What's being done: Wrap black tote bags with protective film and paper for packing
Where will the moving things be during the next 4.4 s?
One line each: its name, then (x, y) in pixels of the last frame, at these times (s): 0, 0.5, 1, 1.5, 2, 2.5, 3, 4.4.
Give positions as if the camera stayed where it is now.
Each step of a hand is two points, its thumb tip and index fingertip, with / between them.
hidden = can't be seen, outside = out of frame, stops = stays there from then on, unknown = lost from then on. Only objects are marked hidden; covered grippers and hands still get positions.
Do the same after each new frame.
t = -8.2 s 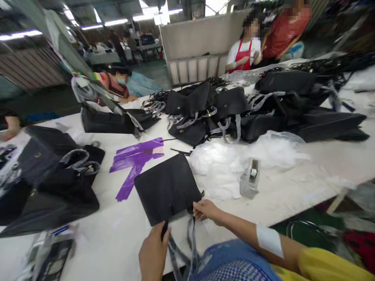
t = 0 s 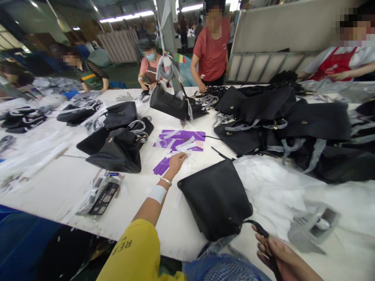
black tote bag: (216, 198) (222, 202) (222, 206) (223, 209) (223, 209) (223, 208) (222, 205) (222, 204)
white paper strip: (187, 156) (192, 256) outside outside outside outside outside outside
left hand: (188, 157)/(188, 156) (199, 235)/(195, 231) (211, 275)/(202, 266) (211, 278)/(203, 267) (212, 278)/(204, 266) (215, 272)/(211, 264) (214, 278)/(209, 267) (224, 280)/(219, 271)
right hand: (269, 240)/(258, 233) (231, 238)/(223, 227) (224, 240)/(220, 226) (228, 242)/(223, 228) (227, 245)/(222, 230) (219, 260)/(214, 245) (221, 254)/(222, 259) (221, 265)/(227, 268)

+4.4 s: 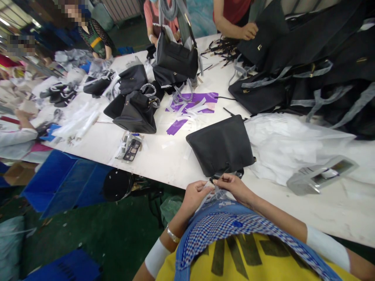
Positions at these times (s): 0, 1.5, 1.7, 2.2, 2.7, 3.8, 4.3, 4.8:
left hand: (214, 187)/(213, 186) (213, 191)/(212, 193) (214, 190)/(212, 193) (213, 190)/(214, 193) (215, 192)/(215, 195) (215, 191)/(215, 194) (216, 191)/(216, 190) (212, 190)/(211, 188)

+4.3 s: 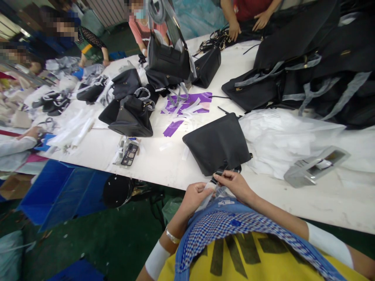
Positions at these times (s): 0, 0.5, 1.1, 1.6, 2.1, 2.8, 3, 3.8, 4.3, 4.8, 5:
left hand: (214, 189)/(214, 189) (210, 189)/(209, 187) (213, 190)/(212, 189) (209, 188)/(209, 187) (211, 187)/(210, 185) (210, 186)/(211, 184) (210, 186)/(209, 183) (204, 182)/(202, 180) (211, 189)/(211, 188) (210, 185)/(211, 185) (210, 184)/(210, 183)

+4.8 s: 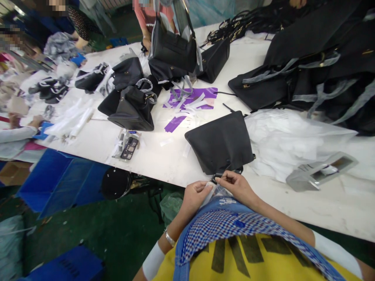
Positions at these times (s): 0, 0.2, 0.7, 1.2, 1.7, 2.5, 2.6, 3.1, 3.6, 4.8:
white paper strip: (209, 191) (208, 189) (209, 186) (209, 184) (214, 181) (210, 181) (209, 181) (210, 183) (212, 182) (214, 182)
left hand: (213, 186)/(214, 185) (213, 185)/(212, 184) (213, 183)/(213, 182) (211, 182)/(207, 176) (215, 173)/(215, 172) (209, 183)/(209, 180) (209, 182)/(209, 180) (210, 185)/(212, 182) (214, 185)/(213, 181) (214, 185)/(213, 182)
right hand: (217, 178)/(225, 184) (216, 178)/(224, 184) (217, 176)/(224, 182) (216, 177)/(224, 183) (212, 184)/(219, 190) (215, 179)/(215, 179) (214, 180)/(214, 181) (215, 180)/(209, 176) (217, 184)/(211, 176) (221, 186)/(218, 185)

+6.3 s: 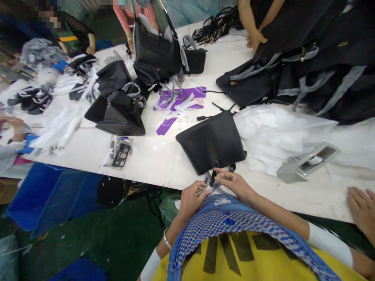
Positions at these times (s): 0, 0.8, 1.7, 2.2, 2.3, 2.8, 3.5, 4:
white paper strip: (205, 190) (204, 191) (195, 163) (204, 154) (204, 155) (198, 156) (204, 156) (202, 158)
left hand: (209, 191)/(207, 187) (204, 192)/(204, 190) (201, 173)/(200, 170) (203, 167)/(204, 165) (204, 167)/(205, 166) (204, 172)/(206, 170) (204, 169)/(206, 168) (205, 172)/(206, 173)
right hand: (216, 179)/(216, 182) (209, 189)/(207, 188) (207, 167)/(204, 166) (209, 167)/(205, 164) (209, 167)/(206, 165) (209, 171)/(206, 167) (211, 171)/(207, 168) (211, 173)/(207, 170)

